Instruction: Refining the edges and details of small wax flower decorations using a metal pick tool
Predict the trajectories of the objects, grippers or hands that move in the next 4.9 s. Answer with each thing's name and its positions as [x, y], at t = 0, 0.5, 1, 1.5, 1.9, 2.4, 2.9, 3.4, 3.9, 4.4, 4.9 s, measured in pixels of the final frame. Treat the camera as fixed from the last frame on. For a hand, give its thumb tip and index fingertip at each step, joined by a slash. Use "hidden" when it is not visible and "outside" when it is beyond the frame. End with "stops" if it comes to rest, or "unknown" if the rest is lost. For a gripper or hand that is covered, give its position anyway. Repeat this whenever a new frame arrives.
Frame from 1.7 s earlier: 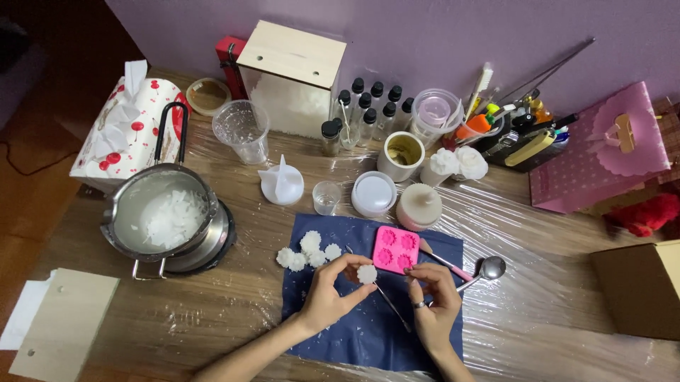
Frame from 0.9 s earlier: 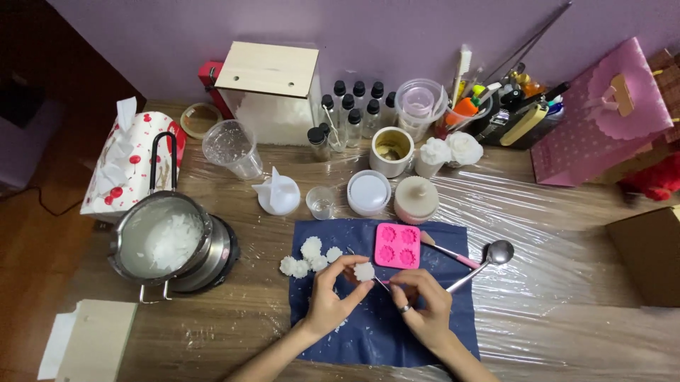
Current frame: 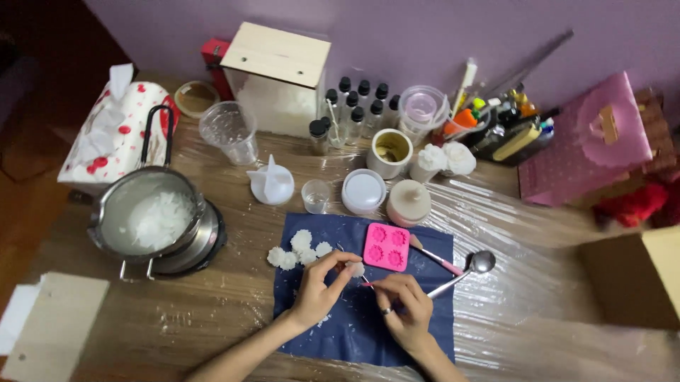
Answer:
left hand: [354, 265]/[360, 262] [354, 267]/[357, 263] [352, 266]/[357, 254] [367, 287]/[359, 264] [367, 290]/[357, 263] [364, 284]/[363, 264] [366, 289]/[366, 266] [364, 280]/[367, 253] stops
right hand: [380, 288]/[377, 286] [379, 287]/[376, 287] [380, 288]/[386, 287] [389, 280]/[392, 277] [390, 281]/[392, 282] [391, 280]/[388, 280] [384, 282]/[378, 280] [383, 287]/[383, 289] [374, 293]/[378, 297] [374, 284]/[374, 287] [374, 284]/[373, 284]

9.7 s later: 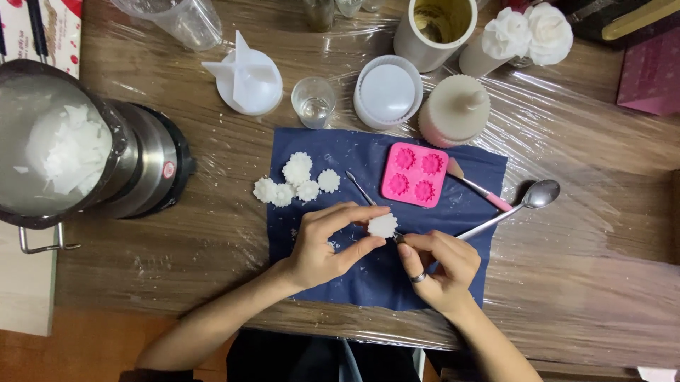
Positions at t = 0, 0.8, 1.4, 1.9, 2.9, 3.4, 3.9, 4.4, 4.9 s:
white wax flower: [382, 225] [386, 231] stops
small metal blade: [399, 239] [398, 240] [402, 255] [402, 244] [399, 243] [400, 243] [405, 251] [401, 244] [399, 243]
left hand: [384, 238]/[387, 210] [386, 241]/[396, 216] [389, 250]/[399, 219] [385, 248]/[390, 218] [386, 246]/[390, 218] [388, 246]/[394, 221] [387, 247]/[395, 217] [387, 242]/[392, 212] [387, 243]/[394, 218]
right hand: [403, 243]/[400, 244] [400, 244]/[397, 249] [403, 256]/[403, 264] [404, 247]/[404, 251] [401, 245]/[400, 250] [400, 246]/[398, 251] [408, 251]/[406, 259] [404, 249]/[403, 255] [403, 246]/[400, 251]

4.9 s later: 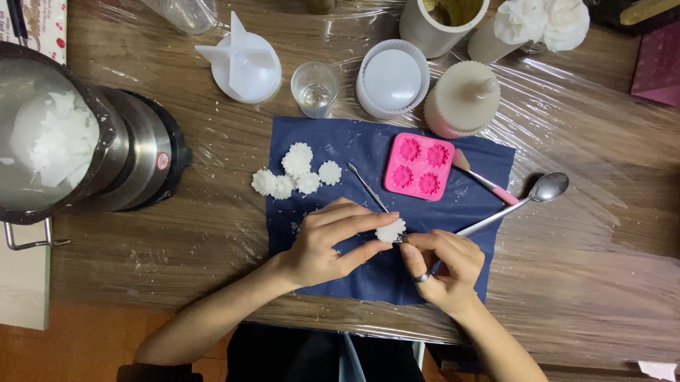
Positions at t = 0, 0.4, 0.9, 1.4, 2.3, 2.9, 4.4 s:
white wax flower: [390, 230] [392, 231] [388, 228] [361, 228] [355, 227] [351, 226] [372, 235]
left hand: [388, 240]/[396, 215] [390, 240]/[399, 217] [386, 238]/[399, 212] [375, 233]/[392, 233] [376, 229]/[369, 246] [370, 233]/[386, 213] [382, 247]/[390, 233]

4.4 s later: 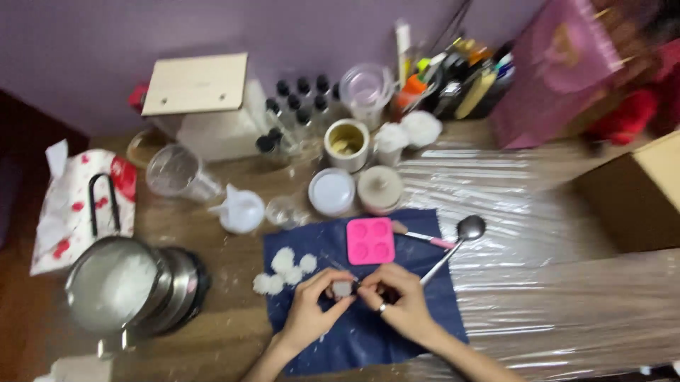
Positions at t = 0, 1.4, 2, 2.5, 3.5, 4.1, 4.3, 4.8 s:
white wax flower: [341, 288] [340, 270] [343, 272] [336, 280] [344, 282] [343, 281] [345, 282] [349, 285]
small metal blade: [358, 286] [367, 274] [361, 277] [369, 286] [376, 296] stops
left hand: [352, 296]/[352, 282] [344, 282]/[344, 258] [348, 284]/[341, 264] [347, 293]/[331, 273] [352, 293]/[338, 276] [350, 292]/[336, 276] [350, 292]/[338, 277] [351, 290]/[347, 279]
right hand: [360, 289]/[363, 293] [371, 276]/[374, 281] [366, 277]/[367, 280] [372, 285]/[376, 287] [378, 297]/[384, 295] stops

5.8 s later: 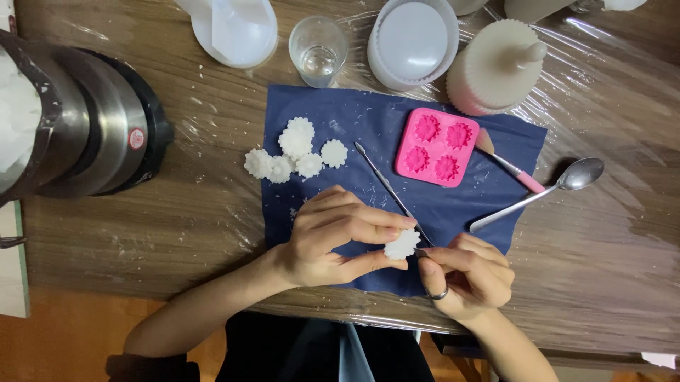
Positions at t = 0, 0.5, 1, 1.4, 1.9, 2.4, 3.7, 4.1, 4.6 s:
small metal blade: [421, 253] [417, 251] [411, 257] [420, 252] [418, 252] [433, 258] [419, 254] [418, 250] [426, 263]
right hand: [425, 258]/[428, 252] [421, 259]/[421, 257] [420, 257]/[418, 261] [425, 262]/[426, 256] [422, 259]/[422, 256] [447, 262]/[441, 265] [423, 262]/[424, 258] [423, 260]/[423, 258] [432, 272]/[432, 263]

